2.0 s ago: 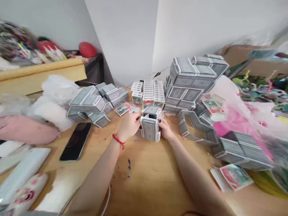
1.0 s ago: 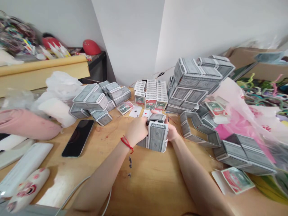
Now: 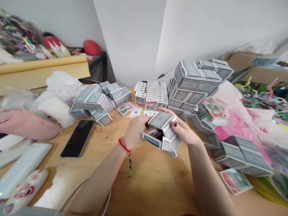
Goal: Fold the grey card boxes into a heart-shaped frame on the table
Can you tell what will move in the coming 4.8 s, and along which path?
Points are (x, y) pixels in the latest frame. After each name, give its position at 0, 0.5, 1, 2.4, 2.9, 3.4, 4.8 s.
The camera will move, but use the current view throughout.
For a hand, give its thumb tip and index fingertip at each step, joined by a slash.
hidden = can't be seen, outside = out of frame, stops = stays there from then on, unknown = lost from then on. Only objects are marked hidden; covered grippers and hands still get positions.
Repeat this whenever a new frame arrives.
grey folded playing-card box assembly: (162, 133) (160, 127) (155, 125) (154, 127) (155, 131) (156, 131) (157, 131)
left hand: (155, 128)/(152, 130) (156, 126)/(155, 129) (154, 126)/(154, 124) (154, 128)/(154, 114) (156, 125)/(157, 113) (156, 123)/(158, 112) (155, 120)/(157, 111)
right hand: (172, 123)/(159, 111) (166, 151)/(168, 104) (158, 135)/(158, 107) (164, 127)/(163, 111) (160, 127)/(163, 121) (165, 126)/(164, 129) (167, 125)/(166, 131)

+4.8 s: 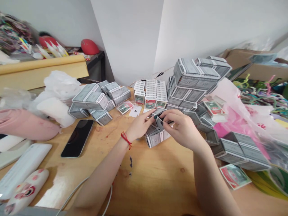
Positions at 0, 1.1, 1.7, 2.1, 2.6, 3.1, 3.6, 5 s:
grey folded playing-card box assembly: (157, 129) (143, 133) (145, 132) (144, 132) (145, 134) (146, 135) (147, 137) (144, 136)
left hand: (155, 118)/(157, 109) (146, 116)/(151, 111) (148, 116)/(151, 115) (147, 116)/(150, 115) (148, 115)/(151, 116) (150, 117)/(152, 117) (151, 118)/(154, 119) (149, 115)/(150, 117)
right hand: (167, 123)/(165, 128) (159, 117)/(158, 118) (157, 119)/(156, 120) (159, 120)/(156, 120) (160, 120)/(158, 120) (163, 122)/(159, 122) (166, 125)/(160, 124) (158, 121)/(158, 124)

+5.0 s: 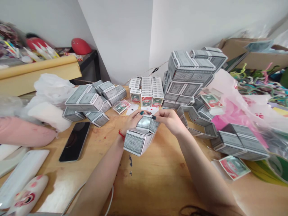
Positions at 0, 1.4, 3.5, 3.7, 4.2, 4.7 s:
right hand: (155, 119)/(155, 122) (154, 122)/(153, 125) (151, 123)/(157, 127) (152, 123)/(157, 127) (151, 118)/(152, 123) (151, 120)/(156, 124)

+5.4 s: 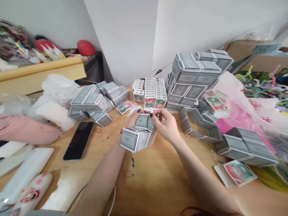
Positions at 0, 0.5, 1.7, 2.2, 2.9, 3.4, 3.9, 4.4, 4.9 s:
grey folded playing-card box assembly: (139, 132) (139, 134) (138, 134) (139, 135) (140, 129) (148, 122) stops
left hand: (142, 111)/(143, 114) (144, 112)/(144, 115) (144, 111)/(145, 116) (144, 112)/(145, 116) (138, 108)/(142, 112) (139, 111)/(143, 103) (144, 113)/(147, 106) (145, 114)/(146, 105) (147, 114)/(147, 105)
right hand: (154, 117)/(155, 119) (153, 118)/(159, 124) (152, 117)/(156, 124) (152, 117)/(158, 124) (156, 113)/(157, 107) (154, 118)/(153, 102) (153, 117)/(159, 103) stops

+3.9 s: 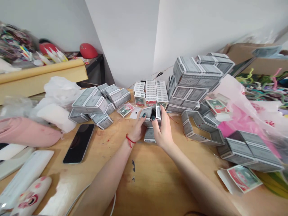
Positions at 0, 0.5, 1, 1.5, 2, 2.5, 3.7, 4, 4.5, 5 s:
grey folded playing-card box assembly: (150, 123) (151, 123) (150, 124) (151, 124) (151, 126) (152, 118) (161, 121) (159, 122) stops
right hand: (154, 120)/(161, 106) (154, 120)/(160, 107) (155, 120)/(160, 107) (156, 120)/(160, 107) (151, 120)/(156, 107) (161, 111)/(154, 114) (166, 113)/(165, 108) (158, 119)/(153, 113) stops

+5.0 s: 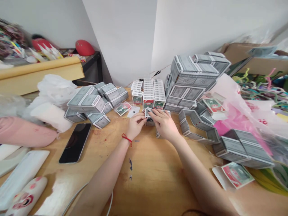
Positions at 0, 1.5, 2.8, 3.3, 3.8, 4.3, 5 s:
grey folded playing-card box assembly: (154, 121) (154, 121) (153, 114) (146, 110) (144, 108) (145, 109) (153, 131)
left hand: (147, 119)/(147, 120) (148, 120)/(147, 121) (152, 119)/(142, 103) (150, 116)/(150, 110) (151, 114)/(151, 107) (149, 119)/(147, 109) (148, 122)/(153, 119)
right hand: (154, 119)/(148, 114) (156, 120)/(149, 115) (163, 118)/(159, 108) (159, 116)/(152, 108) (157, 116)/(154, 107) (156, 116)/(154, 106) (159, 121)/(160, 110)

